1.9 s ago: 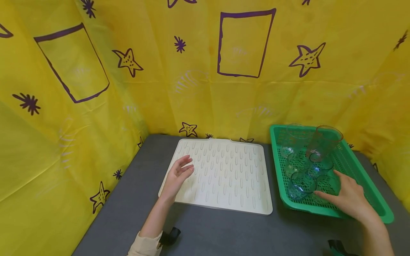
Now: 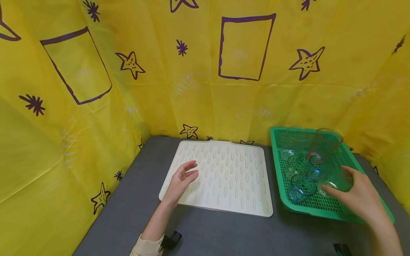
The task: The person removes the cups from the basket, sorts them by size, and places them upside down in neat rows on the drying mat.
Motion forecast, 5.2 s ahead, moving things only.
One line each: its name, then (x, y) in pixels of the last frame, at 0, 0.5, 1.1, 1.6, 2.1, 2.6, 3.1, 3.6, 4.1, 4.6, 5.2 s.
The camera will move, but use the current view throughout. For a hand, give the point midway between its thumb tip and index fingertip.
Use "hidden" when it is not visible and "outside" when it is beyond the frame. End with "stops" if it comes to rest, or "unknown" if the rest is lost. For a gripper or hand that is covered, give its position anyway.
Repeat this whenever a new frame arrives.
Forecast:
small yellow-green glass cup: (334, 181) (319, 170) (274, 165) (247, 170) (234, 176) (230, 181) (228, 181) (226, 178) (227, 181) (230, 185) (231, 184)
left hand: (194, 168) (194, 169) (201, 168) (211, 173) (222, 179) (224, 182) (224, 183) (220, 178) (220, 180) (222, 183) (218, 181)
right hand: (335, 176) (319, 164) (273, 160) (244, 167) (231, 174) (225, 180) (226, 180) (227, 183) (226, 185) (227, 189) (228, 185)

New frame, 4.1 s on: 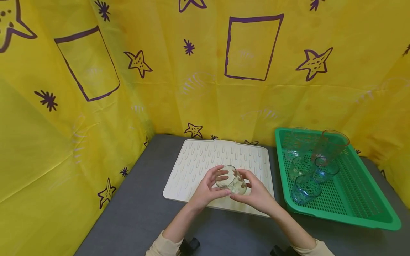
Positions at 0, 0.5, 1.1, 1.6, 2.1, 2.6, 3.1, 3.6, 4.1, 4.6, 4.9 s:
small yellow-green glass cup: (231, 180) (234, 184) (235, 183) (232, 180) (225, 176) (216, 157) (204, 148) (201, 147) stops
left hand: (224, 179) (226, 182) (223, 180) (219, 177) (210, 174) (180, 171) (180, 184) (182, 188) (181, 189) (178, 185) (176, 181)
right hand: (230, 184) (231, 188) (232, 184) (232, 181) (226, 176) (214, 155) (204, 145) (199, 143) (197, 145) (209, 145) (225, 146)

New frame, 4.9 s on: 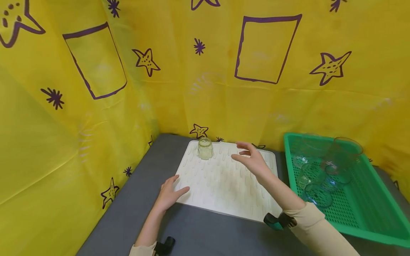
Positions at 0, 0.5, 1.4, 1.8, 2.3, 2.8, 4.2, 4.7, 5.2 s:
small blue-gray glass cup: (317, 196) (317, 196) (317, 196) (319, 197) (322, 195) (326, 184) (257, 188) (250, 193) (244, 190)
left hand: (180, 184) (179, 182) (178, 183) (178, 183) (178, 183) (183, 179) (237, 190) (244, 193) (239, 191)
right hand: (233, 150) (289, 161) (324, 193) (319, 196) (321, 193) (323, 182) (252, 184) (244, 190) (247, 191)

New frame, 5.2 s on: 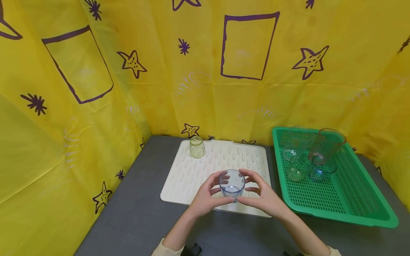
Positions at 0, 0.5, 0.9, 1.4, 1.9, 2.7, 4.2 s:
small blue-gray glass cup: (232, 185) (231, 184) (232, 185) (233, 192) (233, 192) (236, 187) (222, 156)
left hand: (228, 186) (227, 185) (227, 186) (232, 192) (229, 191) (224, 185) (174, 188)
right hand: (236, 185) (232, 190) (233, 192) (235, 198) (236, 195) (236, 188) (223, 154)

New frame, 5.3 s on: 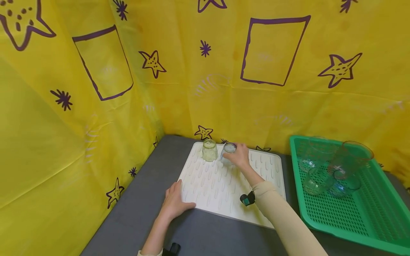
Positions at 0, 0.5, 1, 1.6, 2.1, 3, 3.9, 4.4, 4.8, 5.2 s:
small blue glass cup: (344, 184) (344, 184) (344, 184) (344, 184) (344, 184) (344, 184) (349, 185) (348, 181) (357, 176) (356, 172)
right hand: (227, 150) (228, 151) (241, 151) (273, 152) (326, 159) (360, 177) (350, 181) (352, 178) (358, 171) (356, 166)

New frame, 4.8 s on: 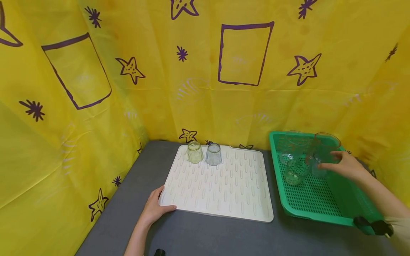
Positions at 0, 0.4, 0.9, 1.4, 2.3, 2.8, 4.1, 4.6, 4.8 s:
small blue glass cup: (324, 163) (322, 159) (302, 161) (279, 167) (251, 183) (241, 190) (234, 189) (237, 197) (236, 198)
right hand: (327, 160) (324, 155) (304, 155) (279, 162) (247, 179) (237, 188) (235, 193) (234, 200) (234, 202)

